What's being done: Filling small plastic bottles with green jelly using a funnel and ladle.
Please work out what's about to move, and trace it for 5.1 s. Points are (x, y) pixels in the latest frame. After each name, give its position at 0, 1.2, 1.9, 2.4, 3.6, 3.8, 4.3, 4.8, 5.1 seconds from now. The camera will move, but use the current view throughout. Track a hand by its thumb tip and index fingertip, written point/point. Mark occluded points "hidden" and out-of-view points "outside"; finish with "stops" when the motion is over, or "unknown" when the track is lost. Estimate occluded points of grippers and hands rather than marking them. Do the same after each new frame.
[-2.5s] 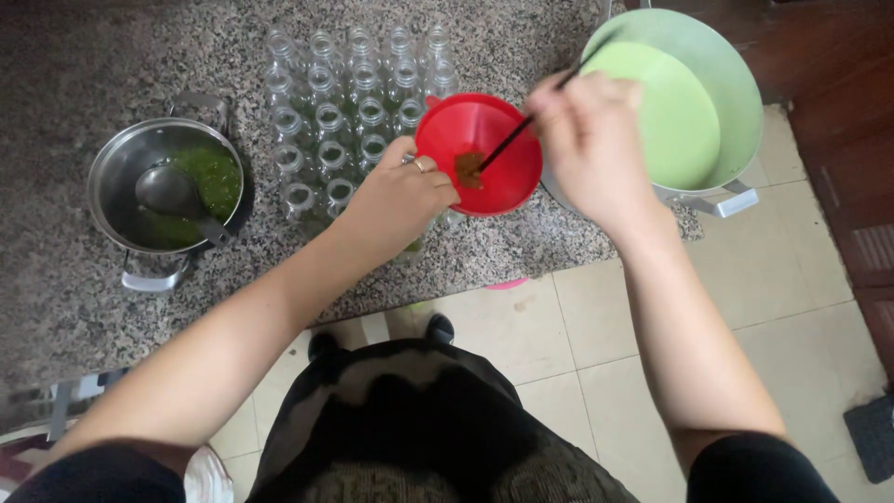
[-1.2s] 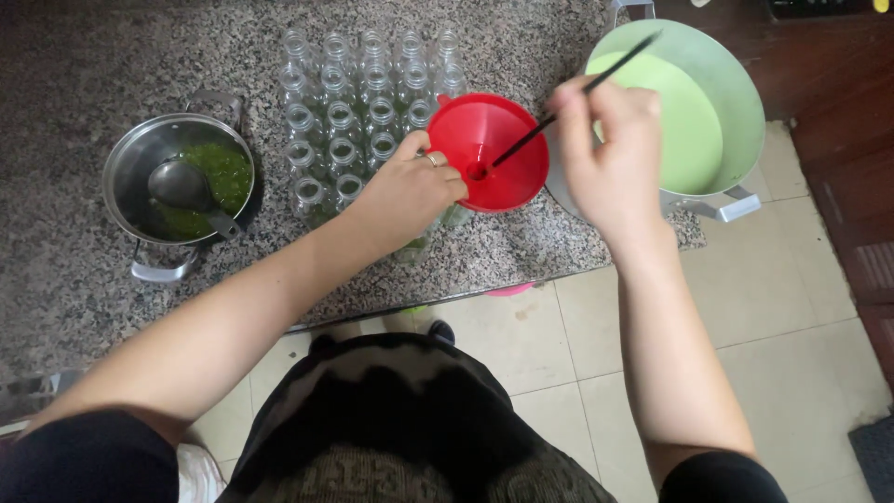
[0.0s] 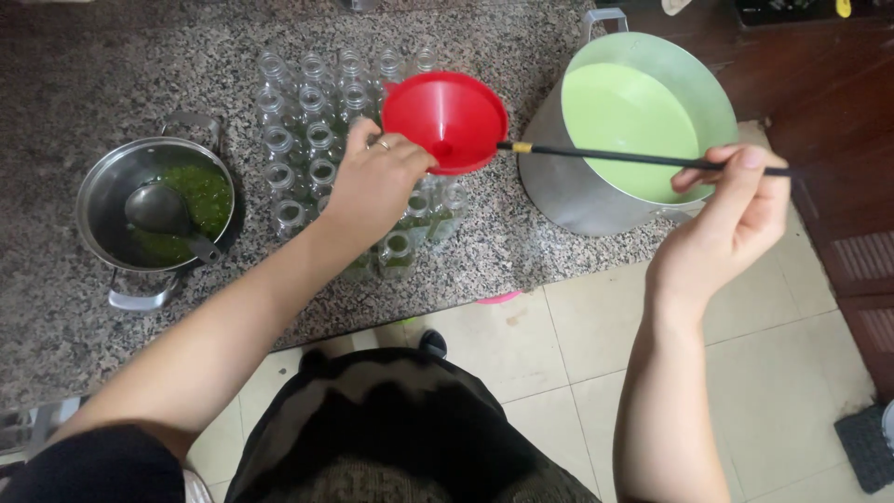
red plastic funnel: (444, 123) (395, 106) stops
black chopstick with gold band: (650, 159) (133, 312) (21, 264) (31, 277) (35, 274) (40, 285) (63, 307) (50, 253) (136, 240)
metal ladle: (177, 226) (174, 200) (134, 181) (147, 217) (165, 226) (167, 212) (170, 208) (184, 150) (342, 109)
small steel pot: (155, 204) (162, 186) (115, 167) (109, 171) (116, 174) (115, 175) (109, 185) (66, 199) (66, 199)
left hand: (423, 171)/(430, 163) (145, 270)/(147, 283) (55, 243)/(43, 238) (59, 253)/(61, 251) (60, 251)/(63, 251) (71, 259)/(70, 262) (88, 276)/(89, 293) (56, 227)/(62, 217) (141, 224)/(162, 210)
right hand: (752, 156)/(715, 156) (222, 198)/(237, 209) (181, 217)/(179, 201) (201, 208)/(193, 212) (211, 210)/(203, 216) (211, 206)/(205, 209) (221, 203)/(215, 205) (252, 157)/(243, 154) (415, 148)/(398, 135)

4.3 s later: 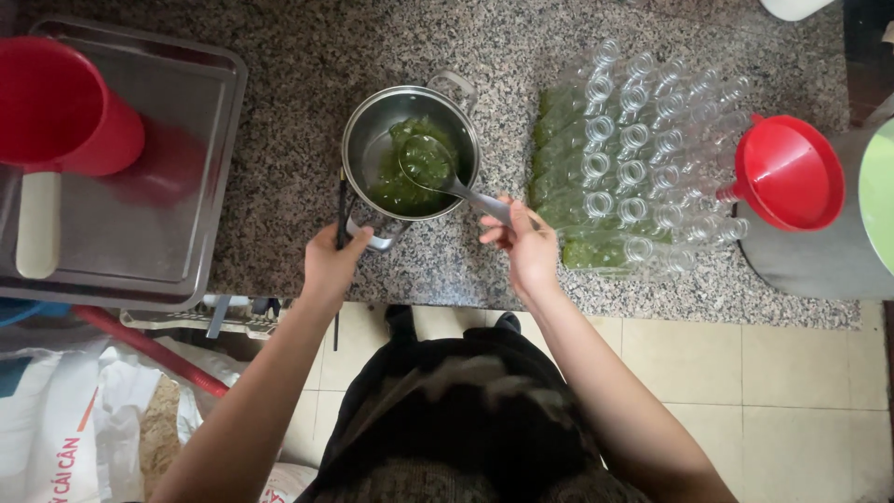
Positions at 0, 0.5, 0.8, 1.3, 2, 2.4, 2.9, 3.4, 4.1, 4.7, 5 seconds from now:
red plastic funnel: (789, 172) (789, 172) (789, 172) (789, 172) (789, 172) (789, 172) (780, 190) (760, 186) (751, 186) (750, 181) (755, 179)
black chopstick with gold band: (339, 251) (363, 208) (448, 220) (467, 218) (353, 208) (543, 232) outside (869, 172) (884, 163) (805, 182) outside
metal ladle: (455, 187) (552, 160) (783, 184) outside (409, 184) (403, 200) stops
small steel pot: (411, 152) (395, 165) stops
left hand: (366, 230)/(358, 243) (380, 187)/(375, 175) (463, 208)/(471, 196) (484, 196)/(494, 190) (334, 176)/(337, 168) (534, 189)/(534, 201) (718, 221)/(735, 218) (710, 215)/(710, 216) (709, 216)/(709, 216) (719, 218)/(730, 212) (728, 216)/(740, 208)
right hand: (518, 200)/(500, 196) (648, 196)/(620, 184) (885, 258)/(847, 230) (893, 283)/outside (430, 234)/(429, 222) (541, 276)/(571, 223) outside (866, 166)/(849, 172) (886, 154)/(868, 165) (794, 186)/(787, 206) outside/(887, 166)

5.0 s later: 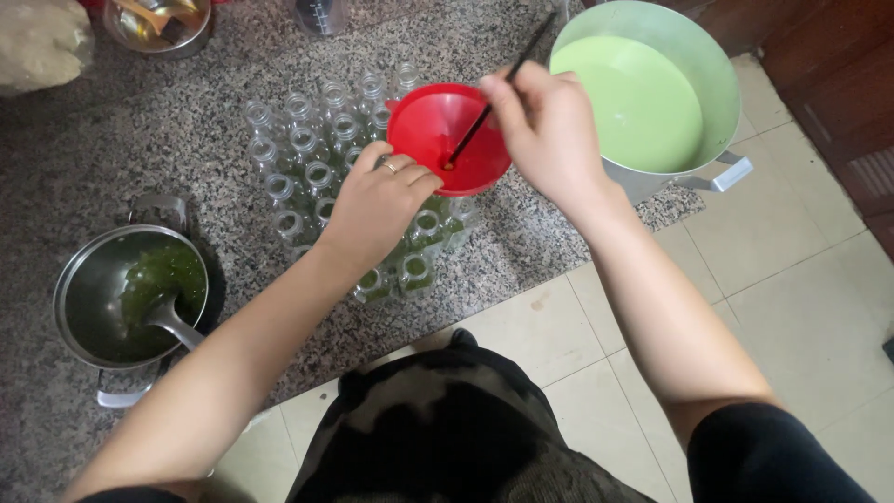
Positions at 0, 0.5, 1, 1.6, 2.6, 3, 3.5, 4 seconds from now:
red plastic funnel: (450, 138) (422, 96) (429, 101) (441, 87) stops
black chopstick with gold band: (501, 89) (684, 104) (550, 140) (91, 329) (79, 354) (64, 355) (90, 351) (97, 358)
metal ladle: (163, 316) (163, 316) (163, 316) (163, 316) (158, 255) (168, 271) (207, 307) (194, 292)
small steel pot: (131, 296) (131, 296) (131, 296) (131, 296) (143, 272) (141, 279) (161, 276) (155, 280)
left hand: (427, 192)/(435, 179) (410, 147)/(412, 136) (388, 155)/(415, 125) (117, 308)/(119, 299) (113, 335)/(89, 317) (99, 349)/(66, 322) (130, 348)/(101, 317) (121, 346)/(103, 326)
right hand: (491, 82)/(487, 93) (773, 91)/(715, 95) (584, 154)/(563, 136) (233, 366)/(188, 344) (191, 301)/(176, 277) (204, 305)/(185, 289) (239, 299)/(226, 296) (228, 289)/(221, 283)

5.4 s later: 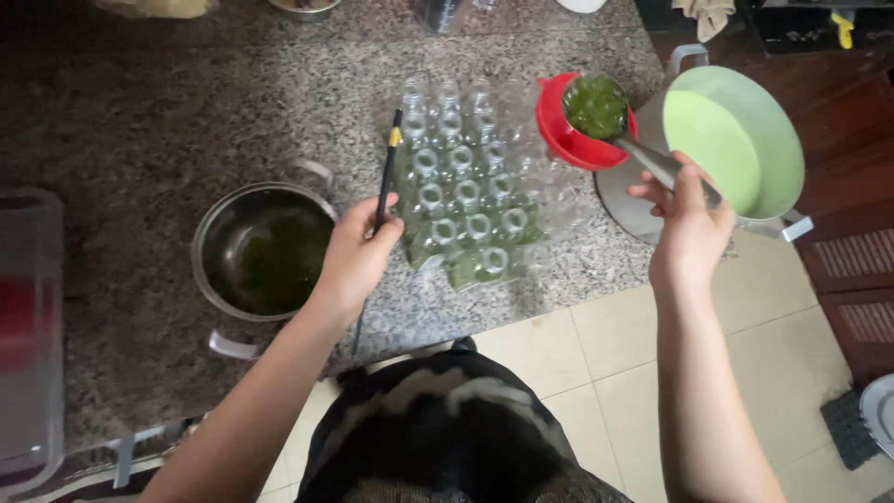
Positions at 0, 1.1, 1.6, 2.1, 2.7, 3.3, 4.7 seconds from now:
red plastic funnel: (584, 123) (584, 123) (584, 123) (580, 124) (573, 128) (569, 130) (576, 70)
black chopstick with gold band: (377, 231) (266, 248) (451, 219) (700, 111) (714, 72) (656, 93) (858, 72)
metal ladle: (629, 144) (323, 262) (312, 275) stops
left hand: (399, 225)/(396, 199) (248, 209)/(266, 204) (438, 186)/(454, 193) (557, 156)/(572, 152) (559, 160)/(559, 160) (573, 153)/(556, 161) (567, 110)/(575, 104)
right hand: (689, 170)/(676, 156) (372, 293)/(353, 299) (456, 268)/(472, 211) (726, 87)/(705, 101) (706, 62)/(691, 81) (641, 90)/(637, 108) outside

